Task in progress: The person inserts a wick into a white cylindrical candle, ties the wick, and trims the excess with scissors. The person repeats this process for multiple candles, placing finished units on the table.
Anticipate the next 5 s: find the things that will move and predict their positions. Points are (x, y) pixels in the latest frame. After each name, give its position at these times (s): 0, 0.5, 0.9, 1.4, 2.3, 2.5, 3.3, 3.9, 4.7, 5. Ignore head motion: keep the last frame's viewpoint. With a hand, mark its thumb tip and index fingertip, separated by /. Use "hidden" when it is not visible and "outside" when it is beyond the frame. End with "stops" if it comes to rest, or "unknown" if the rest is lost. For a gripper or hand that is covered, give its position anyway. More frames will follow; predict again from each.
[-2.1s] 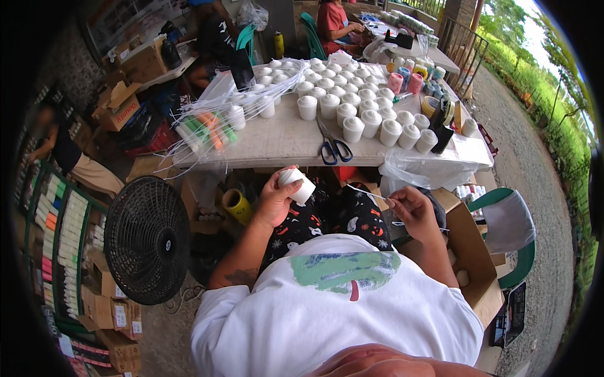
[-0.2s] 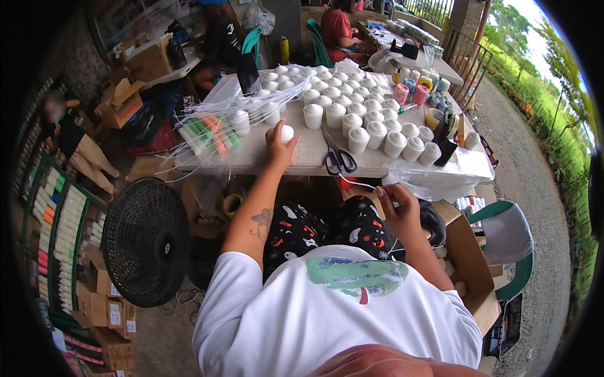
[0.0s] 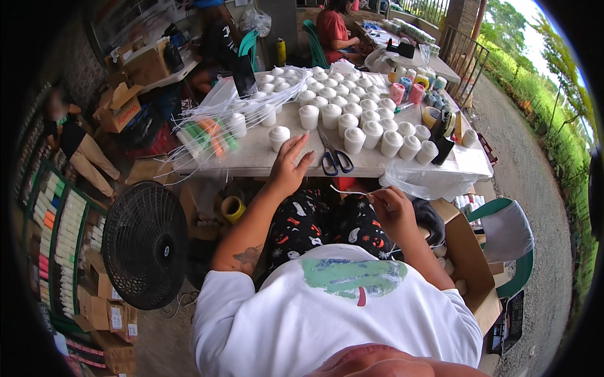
white cylindrical candle: (279, 139) (279, 139) (279, 139) (279, 139) (309, 162) (311, 164) (319, 169) (324, 174) stops
long white wick: (359, 193) (339, 214) (339, 204) (356, 184) (355, 185) (357, 186) (350, 186) (358, 182) (346, 180) (347, 177)
left hand: (313, 161)/(312, 142) (317, 219)/(315, 215) (313, 203)/(309, 201) (290, 167)/(280, 151) (311, 169)/(307, 143) (313, 170)/(308, 145) (317, 175)/(320, 151) (321, 187)/(328, 155) (312, 157)/(335, 158) (307, 159)/(333, 159)
right hand: (370, 198)/(374, 196) (356, 212)/(360, 212) (361, 204)/(360, 212) (379, 187)/(374, 195) (378, 196)/(382, 195) (379, 197)/(382, 195) (364, 198)/(369, 195) (362, 194)/(363, 178) (340, 198)/(334, 189) (348, 206)/(347, 203)

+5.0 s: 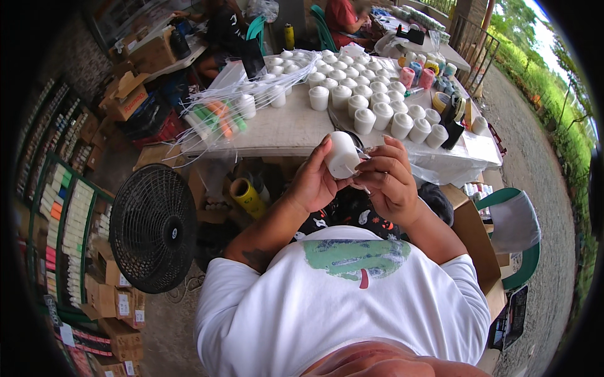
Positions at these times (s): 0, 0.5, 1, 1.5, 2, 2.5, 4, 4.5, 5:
white cylindrical candle: (342, 155) (241, 119) (276, 116) (291, 157) (292, 141) (288, 152) (263, 153) (276, 126) (282, 131)
long white wick: (361, 156) (396, 141) (364, 213) (362, 218) (370, 204) (364, 217) (352, 207) stops
left hand: (319, 139)/(346, 141) (225, 116)/(240, 101) (256, 107)/(273, 107) (272, 142)/(293, 144) (276, 131)/(293, 131) (277, 138)/(297, 142) (250, 145)/(263, 142) (266, 115)/(274, 118) (272, 122)/(279, 122)
right hand: (361, 187)/(360, 183) (555, 228)/(553, 218) (504, 182)/(499, 174) (416, 166)/(419, 158) (451, 128)/(450, 120) (464, 270)/(463, 273) (389, 166)/(390, 163) (482, 131)/(481, 130) (465, 127)/(465, 120)

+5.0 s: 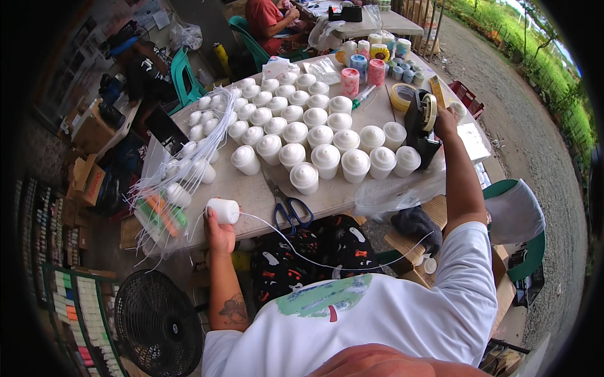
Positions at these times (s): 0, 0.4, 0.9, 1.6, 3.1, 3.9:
white cylindrical candle: (223, 211) (228, 207) (242, 245) (252, 258) (248, 263) (260, 264)
long white wick: (321, 265) (320, 259) (307, 262) (324, 266) (323, 288) (316, 293)
red-handled pliers: hidden (499, 138) (297, 309) (280, 292) (298, 285) (296, 274)
left hand: (208, 208)/(217, 197) (208, 204)/(224, 197) (210, 244)/(236, 229) (217, 256)/(242, 235) (217, 262)/(241, 237) (225, 260)/(258, 236)
right hand: (438, 115)/(437, 106) (482, 145)/(486, 120) (305, 324)/(288, 301) (292, 296)/(269, 289) (317, 290)/(296, 284) (312, 282)/(294, 280)

